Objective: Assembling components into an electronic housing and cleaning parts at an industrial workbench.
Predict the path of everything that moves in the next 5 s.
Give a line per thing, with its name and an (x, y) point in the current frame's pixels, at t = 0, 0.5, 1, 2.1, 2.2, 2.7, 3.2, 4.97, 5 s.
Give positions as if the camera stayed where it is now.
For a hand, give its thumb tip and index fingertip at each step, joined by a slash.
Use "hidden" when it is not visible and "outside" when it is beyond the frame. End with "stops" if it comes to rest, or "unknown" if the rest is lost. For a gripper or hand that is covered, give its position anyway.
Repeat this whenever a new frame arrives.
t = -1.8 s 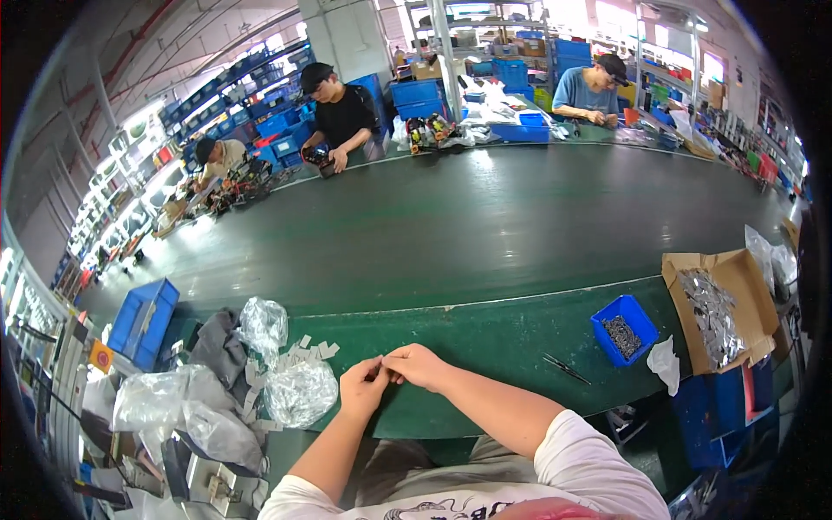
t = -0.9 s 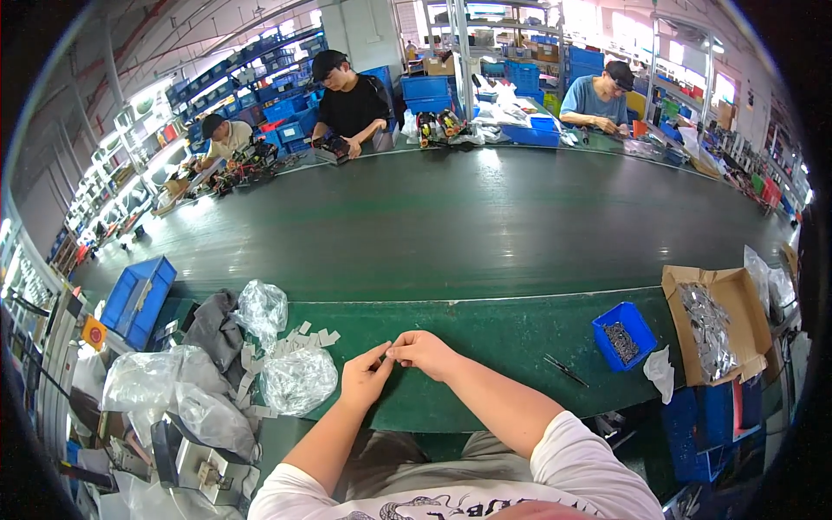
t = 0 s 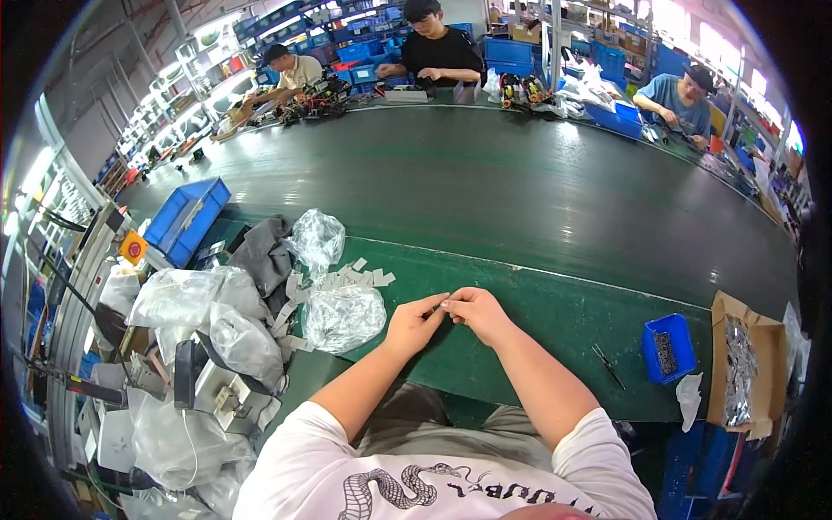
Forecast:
black electronic housing with circuit board and fan: (407, 94) (407, 94) (407, 94) (407, 94) (407, 94) (407, 94) (407, 94) (469, 323) (465, 333)
left hand: (443, 309)/(443, 294) (444, 308)/(443, 294) (444, 308)/(443, 294) (442, 308)/(441, 291) (442, 308)/(441, 291) (443, 309)/(442, 292) (381, 187)/(382, 200) (439, 363)/(435, 355) (444, 374)/(438, 365)
right hand: (443, 302)/(444, 307) (444, 299)/(442, 305) (442, 299)/(441, 306) (445, 299)/(441, 306) (445, 299)/(442, 305) (444, 301)/(441, 307) (452, 291)/(452, 294) (443, 359)/(446, 357) (454, 354)/(456, 352)

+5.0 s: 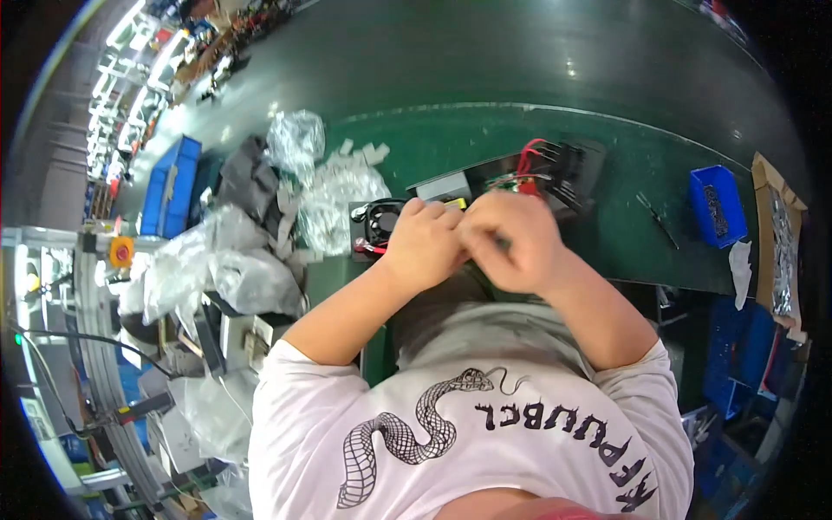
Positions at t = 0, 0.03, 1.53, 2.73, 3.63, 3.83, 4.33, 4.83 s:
black electronic housing with circuit board and fan: (487, 188) (483, 204) (475, 218) (488, 234) (497, 244) (496, 244) (498, 250) (497, 251)
left hand: (462, 244)/(455, 235) (471, 255)/(461, 246) (448, 286)/(465, 225) (375, 257)/(346, 184) (511, 196)/(508, 194) (513, 195)/(509, 194) unknown
right hand: (462, 243)/(465, 240) (474, 233)/(476, 230) (502, 262)/(505, 252) (521, 260)/(520, 252) (529, 294)/(527, 282) stops

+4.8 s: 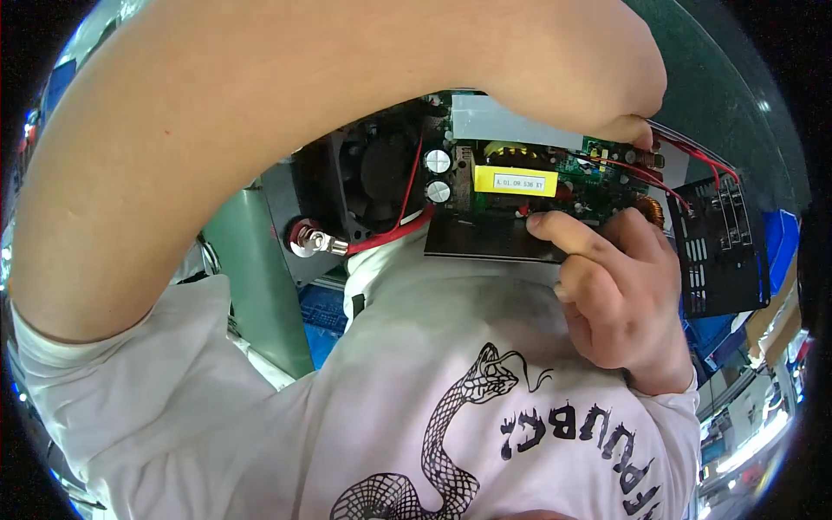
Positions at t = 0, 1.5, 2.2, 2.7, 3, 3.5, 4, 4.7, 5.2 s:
black electronic housing with circuit board and fan: (536, 179) (556, 180) (573, 175) (574, 172) (569, 176) (589, 183) (597, 192) (585, 183) (579, 185)
small metal screw: hidden hidden hidden hidden hidden hidden (697, 337) (628, 345) hidden
right hand: (578, 284)/(590, 284) (578, 279)/(580, 248) (602, 257)/(613, 253) (598, 255)/(603, 243) (589, 268)/(586, 238) (600, 251)/(601, 233) (689, 335)/(700, 315) (622, 335)/(641, 336) (622, 307)/(645, 315)

